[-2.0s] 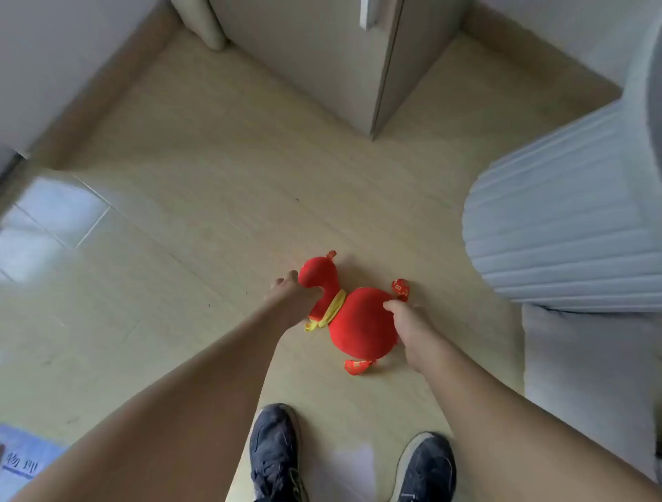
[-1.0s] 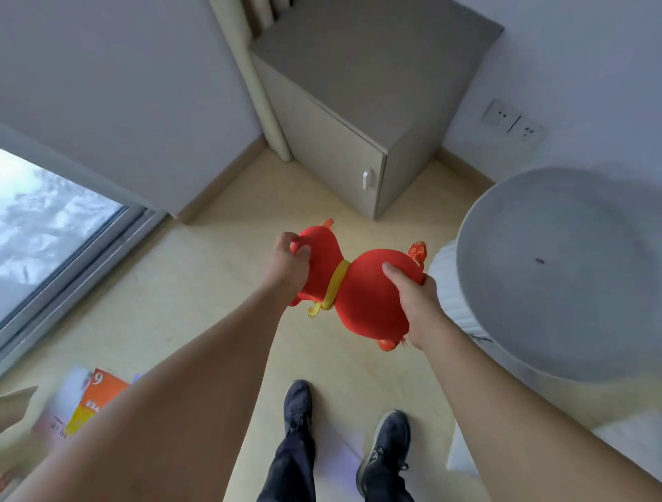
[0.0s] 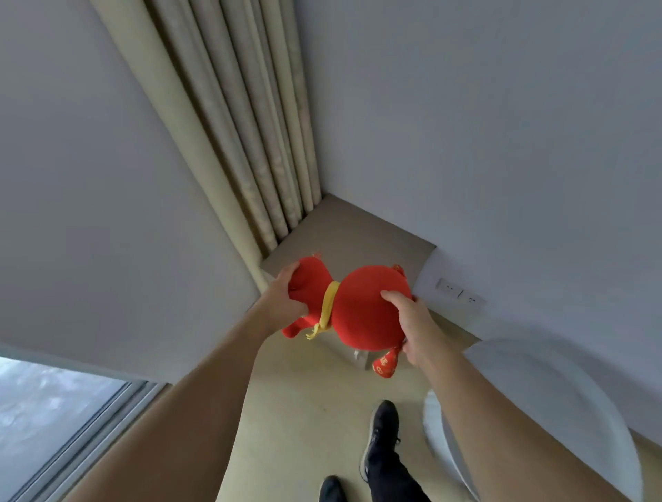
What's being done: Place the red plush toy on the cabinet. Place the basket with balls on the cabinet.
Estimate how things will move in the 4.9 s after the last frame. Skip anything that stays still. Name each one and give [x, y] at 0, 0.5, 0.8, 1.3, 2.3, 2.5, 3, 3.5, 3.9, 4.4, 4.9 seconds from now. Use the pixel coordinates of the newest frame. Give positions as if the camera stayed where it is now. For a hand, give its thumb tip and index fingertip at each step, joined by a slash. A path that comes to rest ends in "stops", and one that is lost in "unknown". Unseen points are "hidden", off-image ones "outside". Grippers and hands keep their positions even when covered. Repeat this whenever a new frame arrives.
red plush toy with yellow scarf: [346, 305] [325, 208] [323, 203] [325, 210] [330, 215] [330, 215] hidden hidden hidden hidden hidden
left hand: [309, 313]/[301, 260] [294, 210]/[292, 193] [300, 208]/[297, 201] [310, 216]/[304, 211] [205, 336]/[184, 337] [166, 444]/[142, 456] outside unknown
right hand: [380, 288]/[394, 293] [346, 189]/[365, 196] [333, 190]/[351, 184] [338, 200]/[348, 188] [253, 296]/[250, 273] [210, 376]/[199, 345] outside outside unknown

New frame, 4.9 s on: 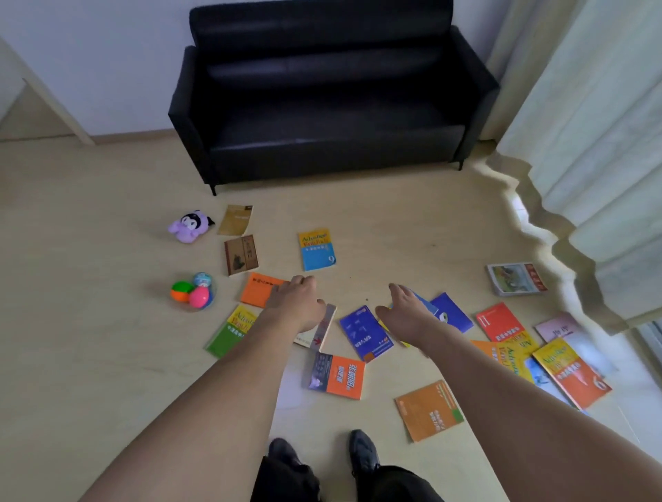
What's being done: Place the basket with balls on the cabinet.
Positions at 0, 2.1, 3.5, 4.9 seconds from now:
wire basket with colorful balls: [193, 292] [193, 292] [153, 231] outside
left hand: [322, 297]/[312, 285] [180, 254]/[183, 254] [185, 199]/[199, 212] outside
right hand: [379, 304]/[389, 290] [200, 266]/[206, 267] [173, 251]/[167, 253] outside

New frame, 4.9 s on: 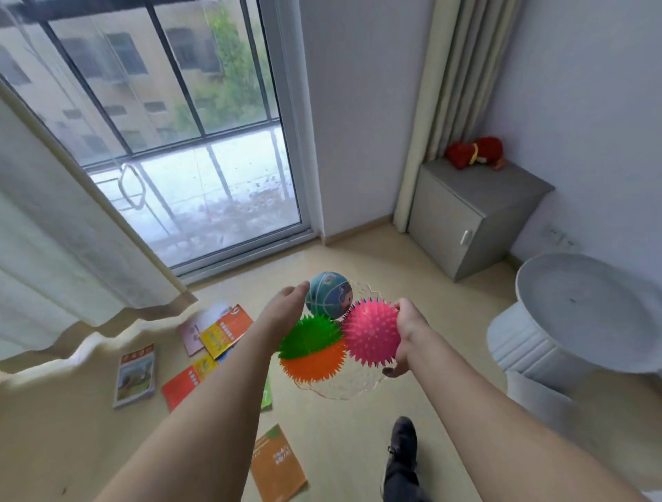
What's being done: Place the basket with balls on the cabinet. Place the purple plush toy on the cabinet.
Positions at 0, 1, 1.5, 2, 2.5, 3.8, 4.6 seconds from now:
wire basket with colorful balls: [339, 336] [432, 118] [490, 109] [523, 134] [525, 157] [513, 109] hidden
left hand: [306, 279]/[301, 287] [415, 108]/[412, 125] [472, 104]/[467, 119] [504, 125]/[492, 140] [504, 153]/[498, 160] [389, 136]/[375, 139] [249, 257]/[227, 269]
right hand: [391, 308]/[378, 323] [465, 123]/[452, 135] [516, 121]/[504, 127] [550, 149]/[539, 148] [552, 165]/[550, 171] [409, 132]/[407, 135] [280, 226]/[276, 229]

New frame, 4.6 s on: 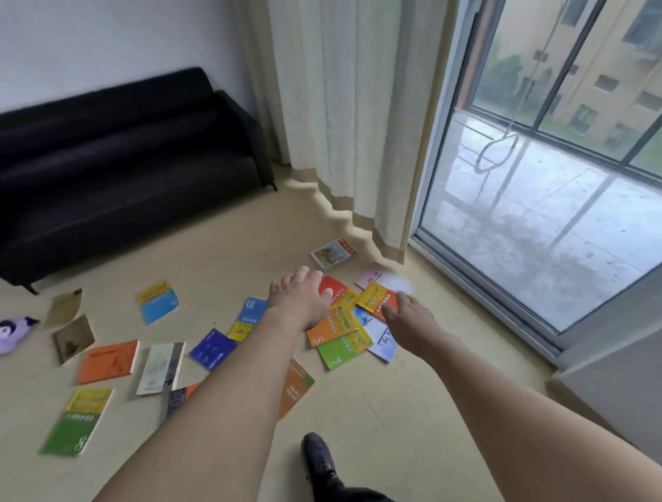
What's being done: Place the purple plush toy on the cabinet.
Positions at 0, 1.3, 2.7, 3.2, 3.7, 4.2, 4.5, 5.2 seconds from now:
purple plush toy: [12, 333] [12, 333] [12, 333] [12, 333] [12, 333] outside outside outside
left hand: [328, 288]/[318, 273] outside/[6, 290] outside outside outside outside outside outside
right hand: [386, 304]/[395, 302] [56, 277]/[81, 275] outside outside outside outside outside outside

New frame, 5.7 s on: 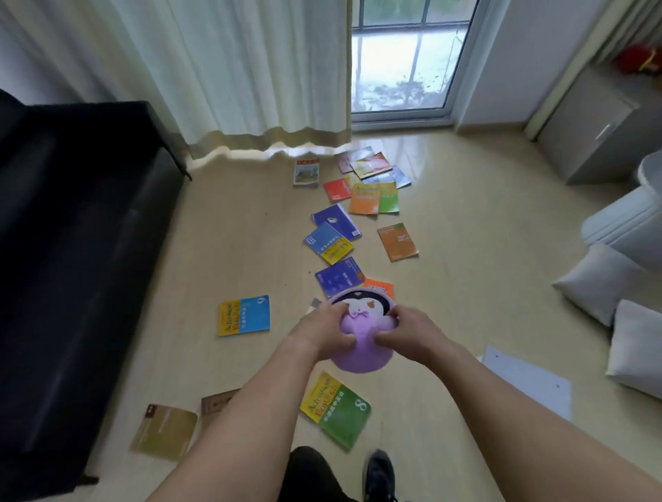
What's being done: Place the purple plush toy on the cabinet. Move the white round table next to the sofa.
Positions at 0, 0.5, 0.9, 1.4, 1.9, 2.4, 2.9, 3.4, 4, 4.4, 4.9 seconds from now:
purple plush toy: [361, 329] [424, 227] [471, 144] [536, 95] [567, 67] [612, 52] [650, 45] [657, 60] [639, 83] outside [660, 63]
left hand: [352, 338]/[349, 318] [422, 218]/[417, 207] [475, 129]/[469, 120] [546, 74]/[542, 67] [573, 44]/[573, 41] [615, 26]/[616, 26] outside outside [653, 58]/[650, 62] outside [658, 6]/[645, 7]
right hand: [378, 336]/[384, 324] [443, 216]/[449, 215] [494, 127]/[498, 129] [564, 73]/[566, 77] [593, 42]/[600, 42] [637, 17]/[644, 22] outside outside outside outside outside

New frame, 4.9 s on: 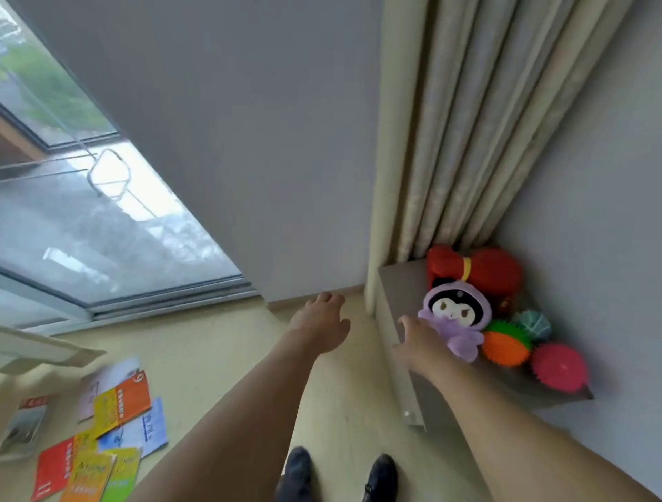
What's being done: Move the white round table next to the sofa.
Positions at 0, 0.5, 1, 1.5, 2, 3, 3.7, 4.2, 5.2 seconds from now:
left hand: [347, 317]/[341, 295] [163, 387]/[162, 365] outside outside outside [184, 493]/[193, 460] outside outside outside
right hand: [393, 345]/[401, 319] [227, 389]/[239, 359] outside/[52, 462] outside/[48, 478] outside/[77, 469] outside/[276, 470] outside outside outside

